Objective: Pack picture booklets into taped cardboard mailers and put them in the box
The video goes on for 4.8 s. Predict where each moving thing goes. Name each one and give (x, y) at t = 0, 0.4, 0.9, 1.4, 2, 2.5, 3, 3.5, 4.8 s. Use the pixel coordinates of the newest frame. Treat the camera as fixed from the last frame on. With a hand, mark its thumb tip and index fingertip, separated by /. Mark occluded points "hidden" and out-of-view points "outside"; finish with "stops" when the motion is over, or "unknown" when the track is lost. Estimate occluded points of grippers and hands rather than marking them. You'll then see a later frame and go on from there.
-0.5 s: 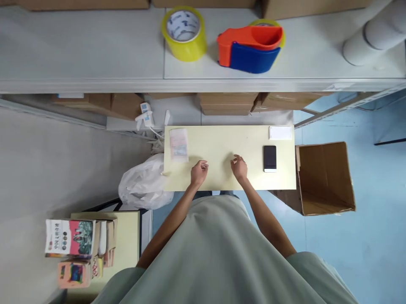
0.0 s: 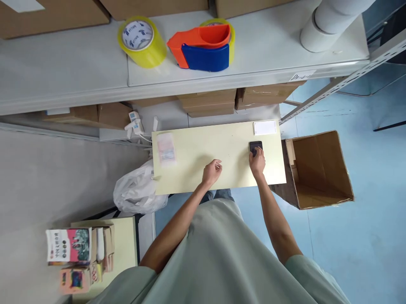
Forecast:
small cardboard mailer with white labels: hidden hidden outside outside outside outside outside outside (123, 168)
left hand: (220, 167)/(222, 163) (199, 180)/(201, 175) (132, 257)/(132, 248) outside outside outside outside (132, 238)/(143, 210) (165, 153)/(139, 139)
right hand: (252, 153)/(254, 148) (243, 161)/(245, 155) (162, 220)/(166, 208) outside/(98, 296) outside outside (125, 289)/(146, 259) (216, 200)/(231, 206) (215, 153)/(223, 149)

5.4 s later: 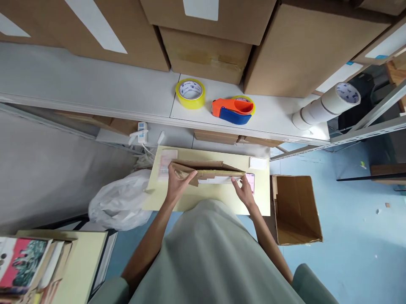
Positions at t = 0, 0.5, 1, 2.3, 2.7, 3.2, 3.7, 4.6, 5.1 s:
small cardboard mailer with white labels: (209, 173) (207, 179) (207, 179) (207, 182) stops
left hand: (197, 171)/(180, 160) (194, 178)/(185, 163) (193, 183)/(189, 170) (194, 191)/(188, 168) (192, 181)/(190, 177) stops
right hand: (233, 178)/(234, 172) (232, 185)/(229, 177) (230, 182)/(226, 176) (226, 193)/(230, 175) (227, 181)/(225, 179) (230, 183)/(232, 179) stops

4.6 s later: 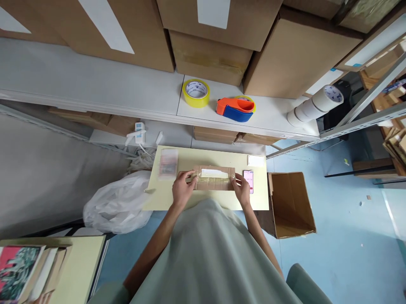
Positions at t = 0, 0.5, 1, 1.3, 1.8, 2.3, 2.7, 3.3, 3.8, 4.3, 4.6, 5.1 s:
small cardboard mailer with white labels: (214, 178) (214, 177) (214, 178) (214, 175) (213, 173) (214, 173) (213, 176) (213, 187) (212, 180) (212, 180) stops
left hand: (196, 176)/(195, 172) (196, 176)/(196, 173) (196, 176)/(196, 173) (196, 173)/(196, 170) (197, 170)/(196, 167) (197, 172)/(196, 169) (197, 176)/(196, 172) (195, 185)/(194, 182) (196, 182)/(196, 180) (196, 180)/(195, 178) (195, 187)/(194, 186) (197, 182)/(197, 180)
right hand: (232, 177)/(232, 174) (230, 176)/(232, 175) (231, 178)/(232, 176) (231, 175)/(231, 173) (230, 172)/(231, 170) (231, 174)/(231, 171) (231, 176)/(230, 174) (231, 188)/(230, 185) (229, 183)/(228, 178) (229, 183)/(229, 179) (229, 189)/(228, 184) (229, 183)/(228, 179)

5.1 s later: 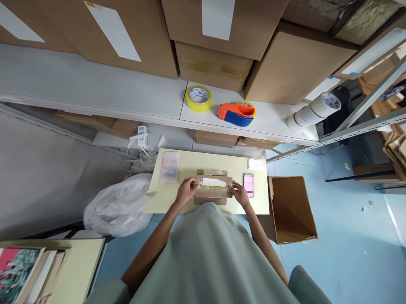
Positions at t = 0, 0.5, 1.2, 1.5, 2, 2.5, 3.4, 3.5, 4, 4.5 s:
orange and blue tape dispenser: (237, 113) (237, 113) (237, 113) (237, 113) (234, 114) (217, 162) (204, 195) (204, 196) (199, 204) (218, 202)
left hand: (198, 185)/(198, 183) (209, 185)/(199, 180) (199, 178)/(199, 179) (204, 153)/(207, 151) (197, 147)/(200, 143) (175, 172)/(179, 160) (177, 196)/(181, 191) (176, 197)/(180, 194) (177, 198)/(181, 199) (178, 192)/(181, 192)
right hand: (229, 186)/(229, 182) (220, 186)/(228, 183) (228, 181)/(234, 174) (238, 138)/(242, 128) (231, 122)/(238, 112) (210, 174)/(223, 161) (199, 209)/(208, 192) (199, 211)/(207, 193) (194, 212)/(206, 199) (210, 202)/(226, 204)

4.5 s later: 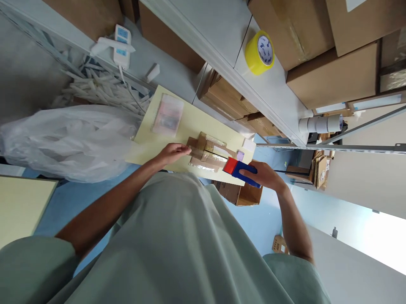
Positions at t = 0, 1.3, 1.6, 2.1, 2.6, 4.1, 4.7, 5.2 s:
orange and blue tape dispenser: (242, 171) (224, 159) (224, 161) (227, 163) (233, 163) (223, 161) (249, 168) (235, 165)
left hand: (194, 151)/(190, 151) (203, 148)/(200, 150) (202, 152)/(197, 145) (211, 163)/(211, 148) (208, 158)/(213, 151) (217, 155)/(210, 148) stops
right hand: (239, 170)/(247, 174) (220, 158)/(233, 163) (220, 161)/(234, 166) (224, 162)/(235, 167) (232, 163)/(242, 165) (232, 160)/(233, 160) (256, 168)/(260, 171) (243, 165)/(244, 166)

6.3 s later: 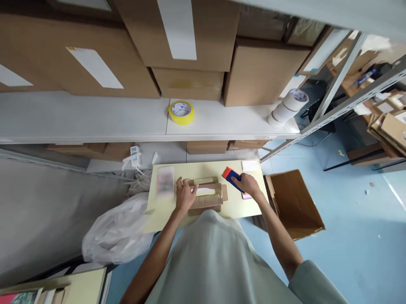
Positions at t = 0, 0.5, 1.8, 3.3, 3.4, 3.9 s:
small cardboard mailer with white labels: (206, 196) (196, 209) (205, 190) (210, 186) stops
orange and blue tape dispenser: (234, 178) (218, 119) stops
left hand: (196, 185)/(191, 181) (203, 143)/(207, 141) (194, 191)/(191, 198) (191, 187)/(191, 189) (190, 187)/(190, 187) (190, 199)/(187, 195)
right hand: (233, 178)/(239, 182) (219, 126)/(223, 119) (218, 187)/(221, 193) (226, 181)/(227, 179) (228, 180)/(229, 177) (229, 189)/(229, 191)

